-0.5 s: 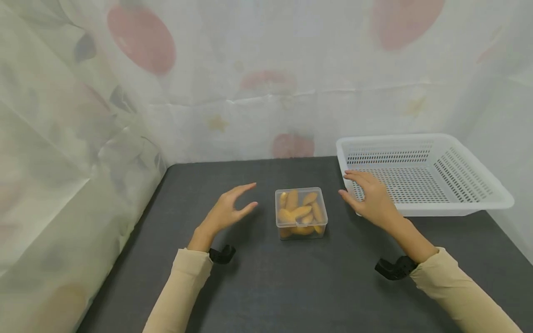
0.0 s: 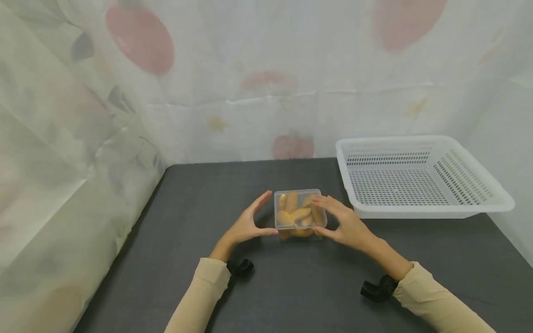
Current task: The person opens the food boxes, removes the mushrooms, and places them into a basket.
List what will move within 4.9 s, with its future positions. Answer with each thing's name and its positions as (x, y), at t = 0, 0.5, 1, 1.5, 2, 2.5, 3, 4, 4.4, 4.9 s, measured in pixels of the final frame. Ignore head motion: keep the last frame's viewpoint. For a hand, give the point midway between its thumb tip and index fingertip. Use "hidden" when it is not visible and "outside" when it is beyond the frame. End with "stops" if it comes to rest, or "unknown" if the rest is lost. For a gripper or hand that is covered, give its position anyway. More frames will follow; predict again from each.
right hand: (309, 218) (295, 224) (295, 223) (295, 222) (293, 222) (294, 214) (302, 209) (320, 185) (318, 179) (315, 171)

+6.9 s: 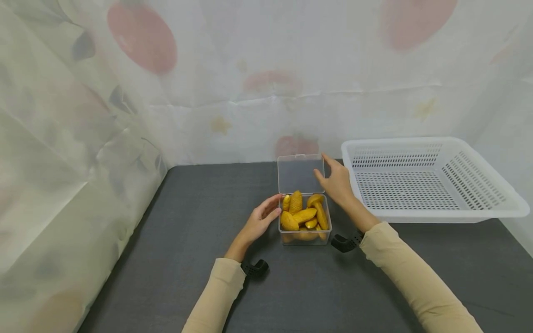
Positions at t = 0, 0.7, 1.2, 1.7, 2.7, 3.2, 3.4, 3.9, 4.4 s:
right hand: (313, 162) (316, 166) (315, 179) (312, 190) (309, 200) (309, 200) (309, 200) (312, 194) (319, 188)

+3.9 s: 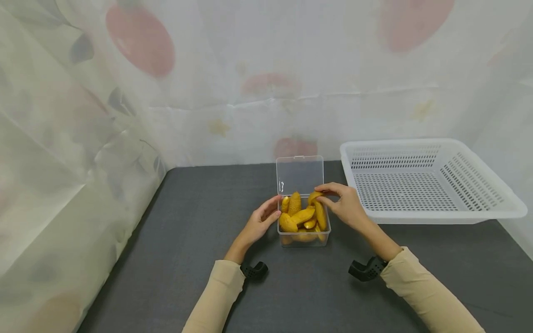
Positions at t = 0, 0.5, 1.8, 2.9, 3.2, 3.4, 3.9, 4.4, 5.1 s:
yellow mushroom: (319, 208) (322, 202) (372, 188) hidden hidden (359, 190) stops
right hand: (311, 195) (318, 190) (377, 174) (347, 185) (335, 190) (325, 195) (307, 207) (302, 214) (301, 217)

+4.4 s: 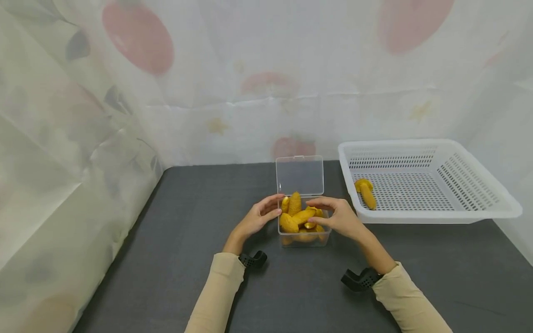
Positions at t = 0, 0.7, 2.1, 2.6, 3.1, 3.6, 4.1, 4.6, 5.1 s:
yellow mushroom: (297, 219) (297, 219) (306, 206) (325, 193) (351, 181) (370, 181) (374, 199) (384, 207) (384, 207)
right hand: (303, 214) (301, 217) (313, 204) (334, 191) (360, 182) (381, 182) (385, 187) (376, 191) (354, 195)

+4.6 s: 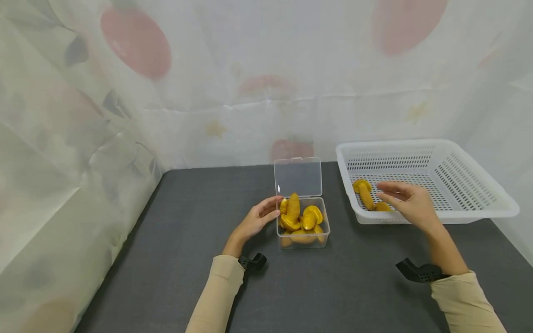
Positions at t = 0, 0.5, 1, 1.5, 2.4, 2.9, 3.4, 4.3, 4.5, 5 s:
yellow mushroom: (292, 211) (292, 211) (292, 211) (292, 211) (292, 211) (291, 211) (294, 213) (296, 211) (296, 211) (303, 202)
right hand: (374, 192) (352, 196) (325, 201) (303, 203) (290, 199) (288, 202) (290, 206) (293, 205) (294, 205) (303, 196)

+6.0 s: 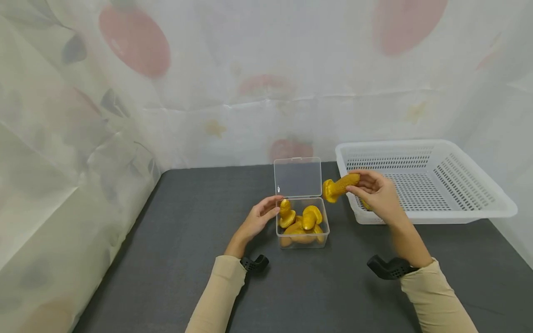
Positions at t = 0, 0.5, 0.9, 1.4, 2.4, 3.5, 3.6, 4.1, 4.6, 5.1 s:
yellow mushroom: (340, 187) (362, 179) (373, 181) (370, 207) stops
right hand: (342, 182) (367, 175) (374, 176) (374, 179) (339, 194) (305, 217) (303, 218) (300, 222) (300, 224) (300, 219)

